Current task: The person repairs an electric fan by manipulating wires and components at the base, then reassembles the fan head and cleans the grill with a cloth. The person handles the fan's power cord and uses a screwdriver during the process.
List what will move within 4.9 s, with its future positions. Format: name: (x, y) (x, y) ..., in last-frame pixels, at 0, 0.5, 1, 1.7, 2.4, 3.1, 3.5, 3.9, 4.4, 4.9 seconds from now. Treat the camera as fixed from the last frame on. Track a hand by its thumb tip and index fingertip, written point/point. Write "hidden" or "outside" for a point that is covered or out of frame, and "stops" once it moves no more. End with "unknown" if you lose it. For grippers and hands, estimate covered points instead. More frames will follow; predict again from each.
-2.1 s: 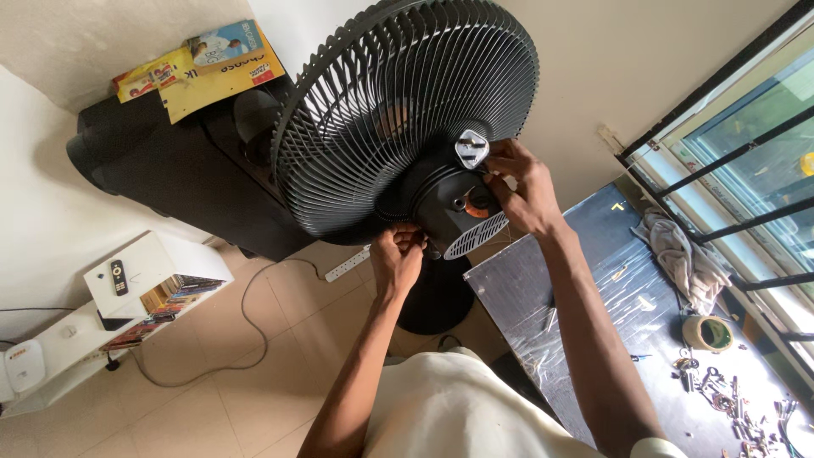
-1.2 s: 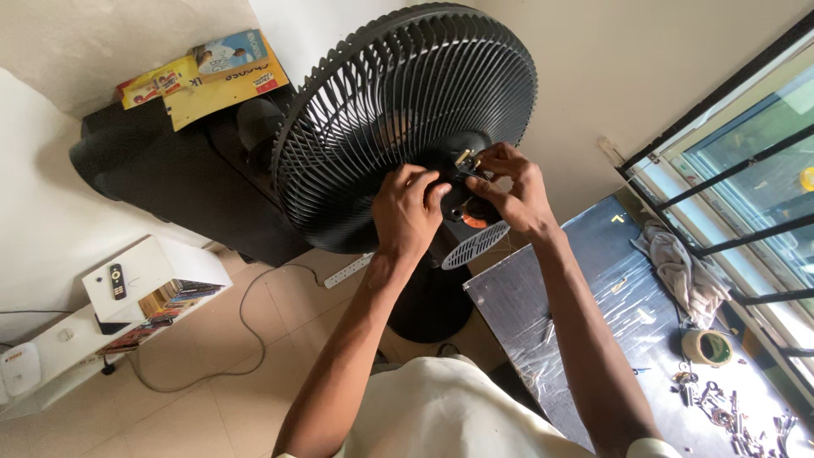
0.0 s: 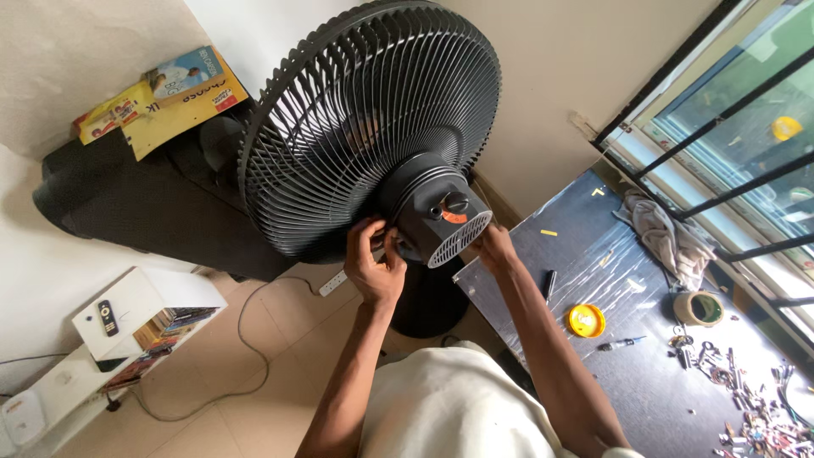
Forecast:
black pedestal fan: (382, 153) (372, 156) (372, 156) (372, 156) (372, 156) (372, 156) (372, 156) (372, 156) (365, 159) (369, 162)
off-white cloth rag: (666, 240) (666, 240) (666, 240) (666, 240) (676, 234) (569, 268) (565, 207) (369, 198) (301, 271) (294, 219)
left hand: (390, 228)/(381, 221) (398, 246)/(390, 243) (450, 306)/(452, 325) (569, 302)/(574, 303) (588, 262)/(582, 261) (516, 260)/(525, 271) (516, 256)/(518, 254) (302, 232)/(266, 228) (278, 227)/(240, 181) (283, 230)/(240, 182)
right hand: (479, 221)/(469, 221) (467, 246)/(455, 241) (467, 292)/(466, 280) (574, 298)/(576, 295) (649, 248)/(649, 247) (549, 281)/(560, 248) (540, 215)/(545, 200) (414, 208)/(423, 160) (352, 275)/(359, 254) (352, 226)/(363, 204)

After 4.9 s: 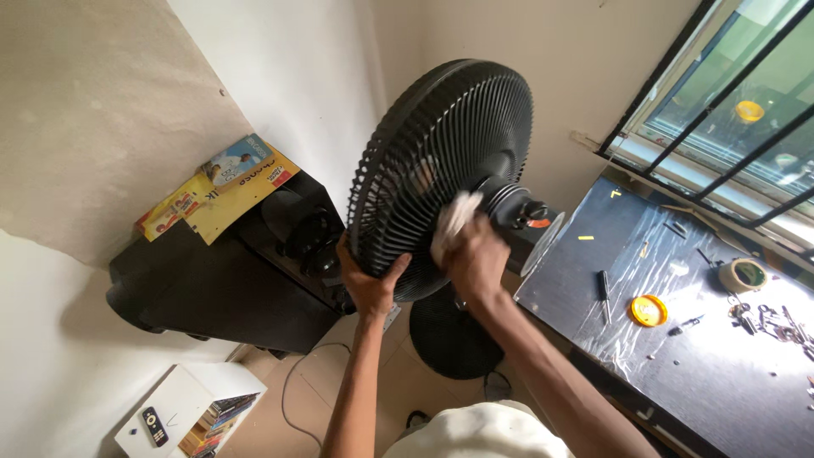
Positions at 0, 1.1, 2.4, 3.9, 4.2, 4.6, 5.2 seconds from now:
off-white cloth rag: (454, 223) (459, 230) (456, 294) (506, 198) (502, 234) (626, 196) (560, 217)
left hand: (408, 252)/(350, 221) (408, 250)/(350, 224) (404, 253)/(350, 223) (459, 263)/(460, 252) (462, 252)/(461, 244) (494, 241)/(477, 242) (501, 234)/(480, 235)
right hand: (451, 242)/(461, 217) (452, 260)/(458, 234) (460, 296)/(465, 275) (470, 227)/(494, 174) (488, 277)/(480, 249) (592, 210)/(610, 184) (548, 208)/(529, 206)

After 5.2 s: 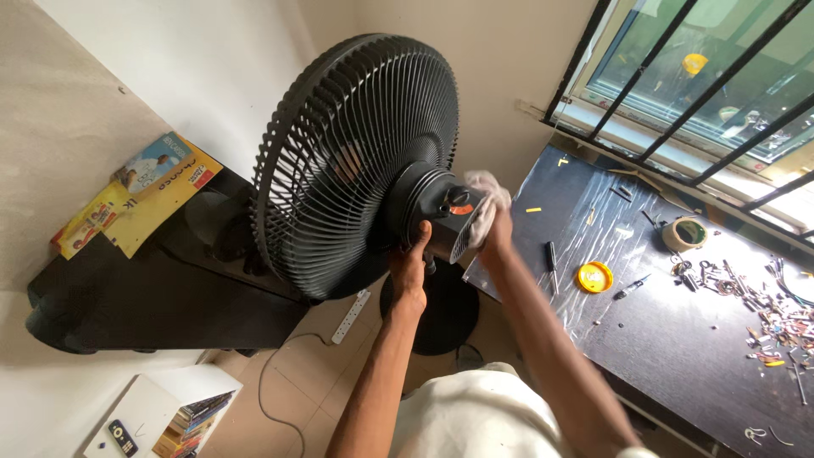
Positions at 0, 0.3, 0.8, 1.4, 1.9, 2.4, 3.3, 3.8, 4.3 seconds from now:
black pedestal fan: (369, 176) (363, 178) (357, 180) (361, 180) (367, 182) (394, 154) (392, 148) stops
off-white cloth rag: (485, 207) (470, 249) (450, 276) (534, 198) (386, 104) (480, 158) (592, 222) (634, 205) (634, 205)
left hand: (425, 229)/(415, 227) (419, 223)/(404, 224) (419, 228)/(407, 230) (423, 234)/(392, 237) (444, 195)/(441, 184) (456, 182)/(456, 175) (568, 239)/(573, 233) (495, 283)/(493, 278) (330, 316)/(334, 308)
right hand: (485, 194)/(469, 192) (474, 244)/(465, 237) (459, 264)/(457, 256) (510, 210)/(539, 189) (391, 135)/(389, 96) (442, 193)/(449, 202) (613, 220)/(595, 214) (514, 224)/(500, 224) (489, 198)/(447, 214)

